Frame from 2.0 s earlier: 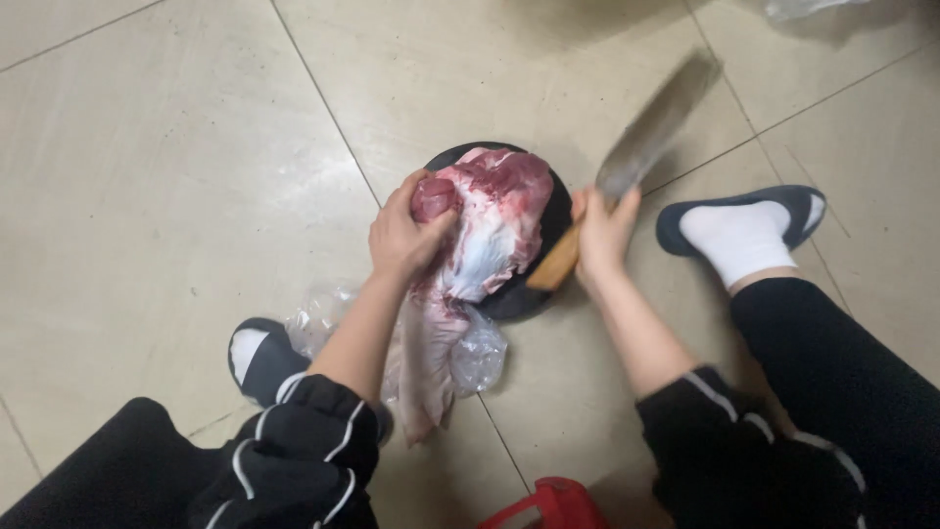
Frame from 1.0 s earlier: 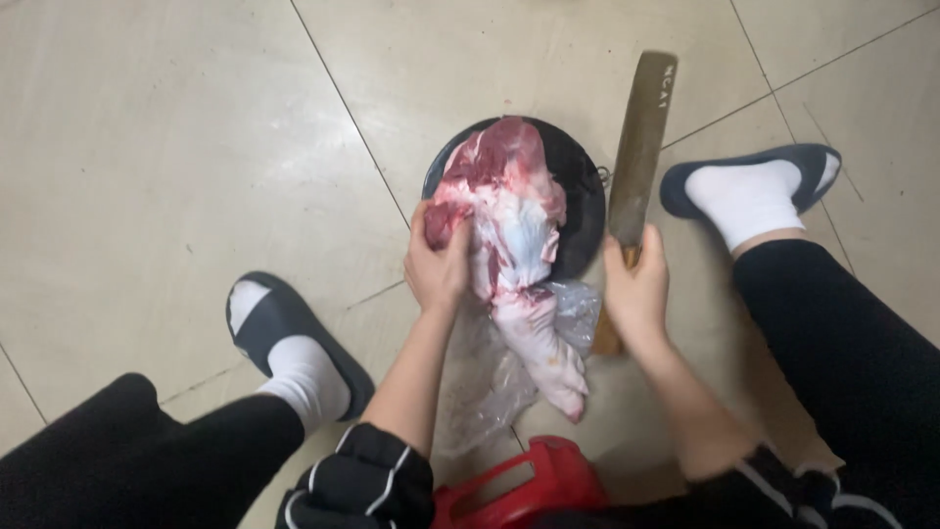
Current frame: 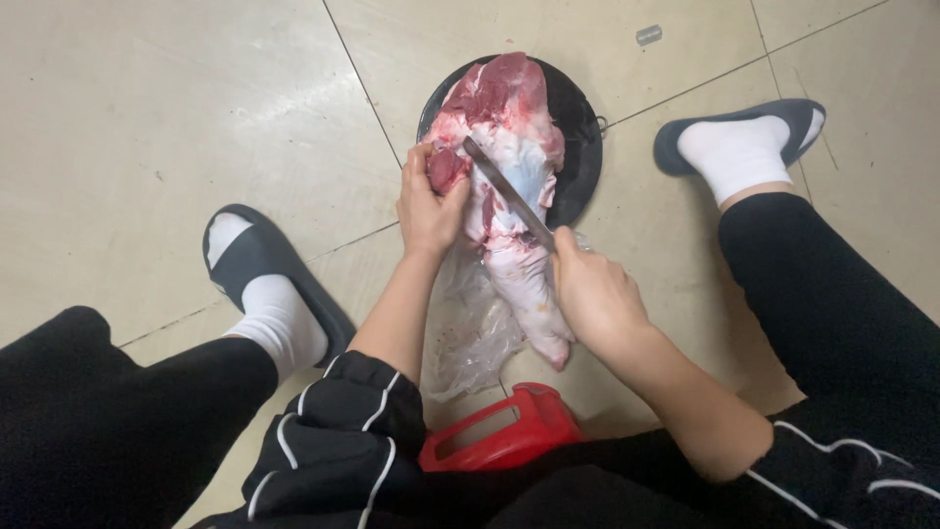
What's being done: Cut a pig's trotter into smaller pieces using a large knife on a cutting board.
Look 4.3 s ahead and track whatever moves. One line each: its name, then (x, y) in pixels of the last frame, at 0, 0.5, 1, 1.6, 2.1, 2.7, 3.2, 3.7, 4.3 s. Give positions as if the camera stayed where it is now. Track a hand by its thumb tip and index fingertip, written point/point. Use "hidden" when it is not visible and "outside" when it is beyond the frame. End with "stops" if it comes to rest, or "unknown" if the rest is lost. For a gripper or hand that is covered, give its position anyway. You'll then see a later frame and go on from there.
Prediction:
large knife with wooden handle: (543, 240) (587, 296) (522, 234) (539, 306) (518, 245) (570, 317) (547, 275) (516, 300) (488, 291)
left hand: (464, 179)/(436, 150) (453, 186)/(419, 184) (464, 172)/(424, 181) (455, 184)/(414, 185) (457, 188)/(417, 182) (490, 197)/(415, 196) (486, 215)/(417, 182) (482, 217)/(422, 176) (466, 219)/(423, 177)
right hand: (559, 261)/(562, 258) (596, 333)/(605, 335) (543, 268)/(539, 245) (551, 334)/(551, 320) (537, 284)/(532, 265) (579, 354)/(585, 352) (562, 307)/(564, 301) (523, 333)/(529, 306) (495, 346)/(505, 312)

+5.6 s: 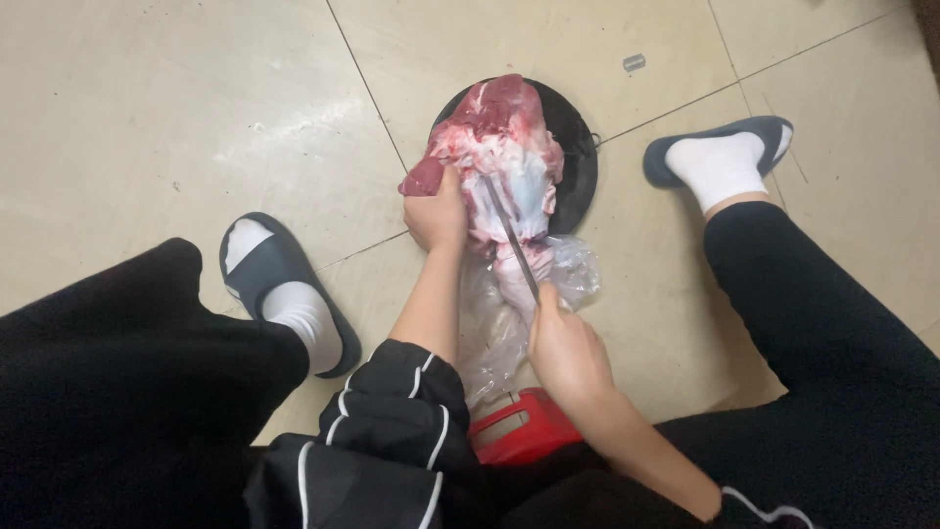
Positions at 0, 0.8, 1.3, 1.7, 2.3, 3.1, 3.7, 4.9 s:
large knife with wooden handle: (530, 282) (517, 241) (513, 233) (519, 240) (549, 196) (519, 155) (515, 158) (568, 260)
right hand: (541, 315)/(540, 301) (532, 291)/(527, 269) (539, 285)/(530, 256) (538, 294)/(532, 269) (603, 213)/(559, 190) (552, 166)/(525, 150) (560, 178)/(547, 160) (579, 290)/(578, 283)

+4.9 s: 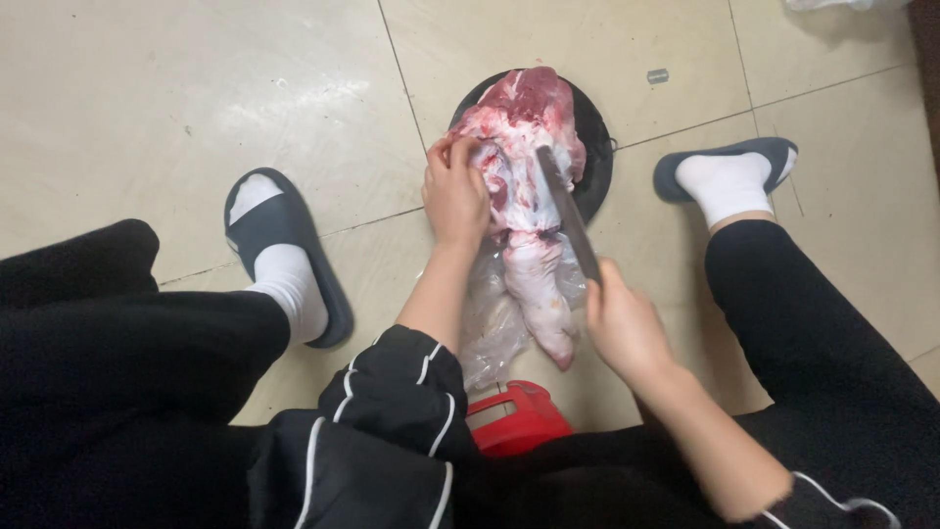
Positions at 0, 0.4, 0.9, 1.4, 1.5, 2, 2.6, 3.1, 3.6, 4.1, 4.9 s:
large knife with wooden handle: (585, 257) (550, 230) (546, 219) (546, 217) (551, 220) (555, 227) (579, 178) (550, 204) (575, 260) (539, 232) (571, 313)
left hand: (469, 169)/(472, 148) (493, 163)/(484, 139) (499, 158)/(488, 141) (496, 158)/(481, 150) (494, 161)/(480, 149) (486, 171)/(478, 157) (482, 174)/(467, 163) (481, 177)/(464, 170) (478, 171)/(459, 164) (488, 165)/(466, 172) (477, 158)/(451, 146)
right hand: (594, 288)/(591, 281) (563, 257)/(558, 244) (569, 257)/(559, 235) (568, 254)/(557, 240) (573, 261)/(559, 244) (590, 265)/(571, 236) (604, 196)/(584, 175) (586, 224)/(575, 217) (593, 299)/(585, 275) (560, 268)/(553, 238) (577, 345)/(576, 339)

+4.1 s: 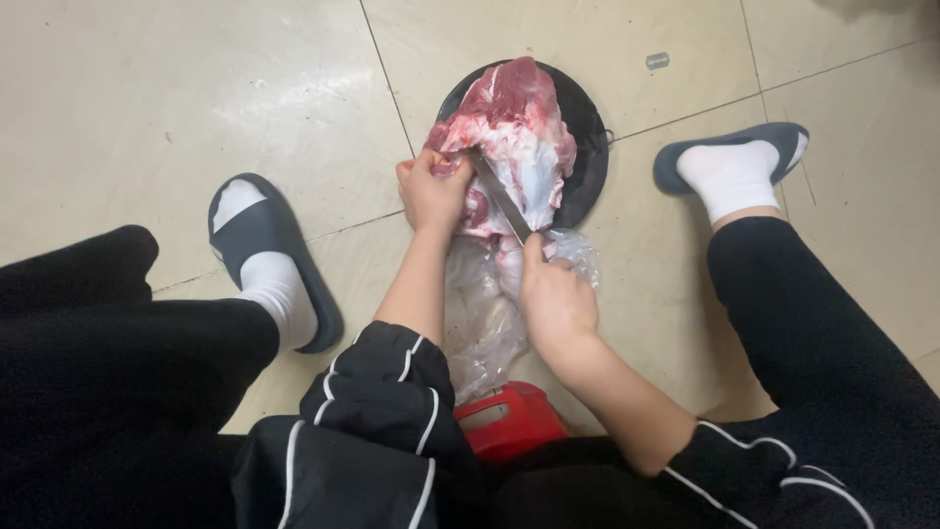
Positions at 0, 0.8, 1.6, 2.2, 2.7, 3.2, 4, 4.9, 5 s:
raw pig's leg with trotter: (513, 173) (511, 174) (522, 176) (507, 176) (515, 170) (531, 170) (556, 157) (535, 130) (537, 127)
large knife with wooden handle: (523, 232) (555, 317) (594, 318) (623, 322) (650, 319) (702, 305) (704, 305) (695, 228) (679, 230)
left hand: (472, 162)/(450, 170) (459, 156)/(430, 144) (532, 166)/(538, 157) (540, 193)/(551, 188) (548, 202)/(551, 197) (534, 203)/(562, 187) (575, 141)/(513, 131) (554, 169)/(497, 113) (555, 173)/(543, 129)
right hand: (544, 270)/(538, 238) (560, 351)/(561, 343) (588, 343)/(585, 348) (615, 337)/(604, 338) (640, 328)/(632, 330) (674, 324)/(668, 339) (677, 321)/(672, 339) (697, 242)/(693, 224) (684, 245)/(679, 229)

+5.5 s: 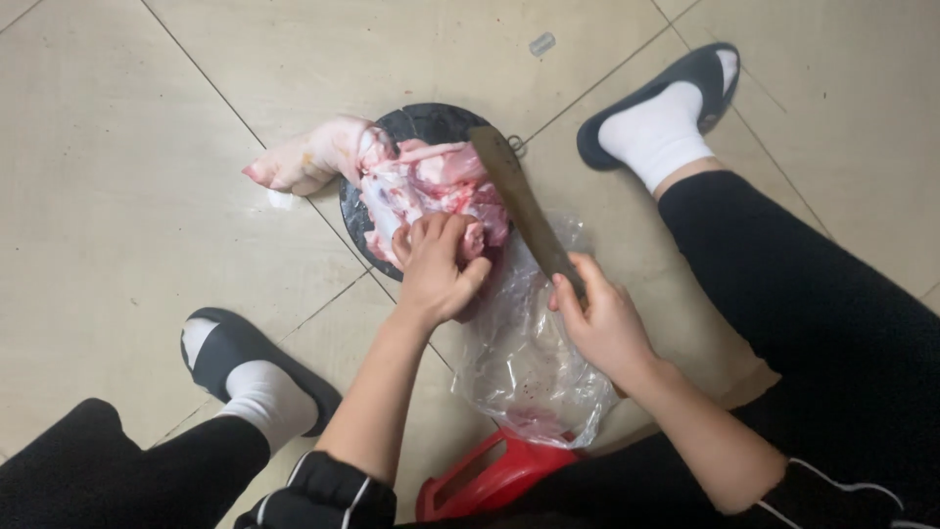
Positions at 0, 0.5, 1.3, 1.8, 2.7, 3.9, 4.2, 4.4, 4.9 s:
raw pig's leg with trotter: (404, 191) (410, 195) (412, 193) (427, 195) (435, 203) (431, 180) (425, 181) (418, 180) (410, 181)
large knife with wooden handle: (555, 262) (537, 302) (507, 282) (519, 286) (532, 343) (549, 288) (489, 191) (470, 177) (439, 167)
left hand: (480, 259)/(476, 226) (461, 257)/(448, 242) (451, 266)/(437, 249) (454, 266)/(440, 256) (465, 255)/(456, 246) (410, 166)/(361, 132) (412, 173)/(361, 130) (408, 175)/(357, 131) (405, 179)/(356, 137)
right hand: (561, 281)/(554, 262) (556, 331)/(543, 308) (531, 306)/(513, 282) (541, 311)/(522, 292) (559, 386)/(540, 358) (555, 308)/(549, 301) (491, 199)/(503, 197) (471, 184)/(485, 179) (440, 181)/(453, 175)

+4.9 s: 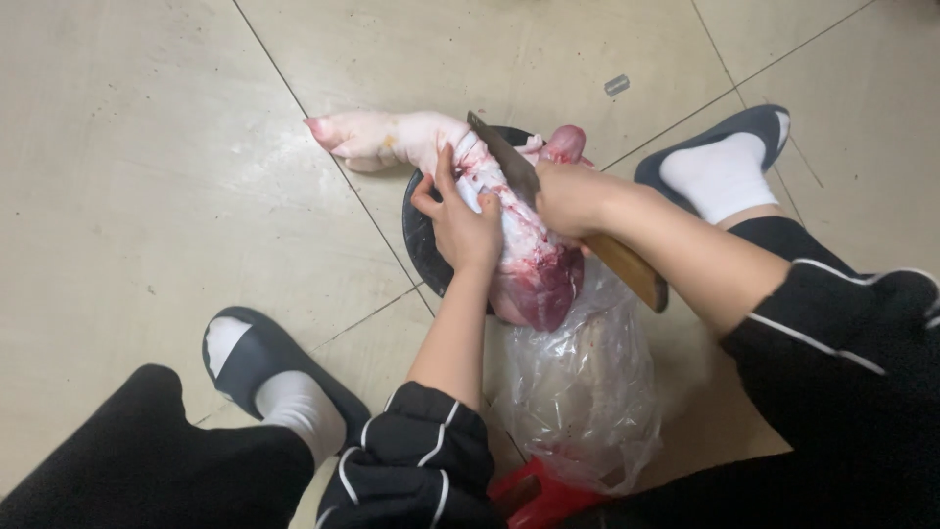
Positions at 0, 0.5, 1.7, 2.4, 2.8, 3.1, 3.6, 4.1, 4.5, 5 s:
large knife with wooden handle: (543, 198) (688, 243) (583, 241) (545, 233) (564, 245) (582, 252) (567, 249) (654, 259) (587, 209) (506, 156)
left hand: (486, 200)/(445, 149) (478, 202)/(456, 188) (480, 207)/(475, 213) (474, 210)/(474, 218) (473, 220)/(469, 229) (473, 223)/(471, 232) (476, 220)/(466, 244) (480, 232)/(495, 219) (477, 231)/(459, 215) (482, 213)/(472, 224)
right hand: (548, 214)/(552, 207) (679, 250)/(698, 260) (591, 253)/(603, 240) (576, 251)/(573, 241) (587, 262)/(587, 251) (605, 268)/(605, 252) (587, 264)/(599, 255) (670, 287)/(695, 279) (622, 226)/(600, 205) (539, 136)/(524, 152)

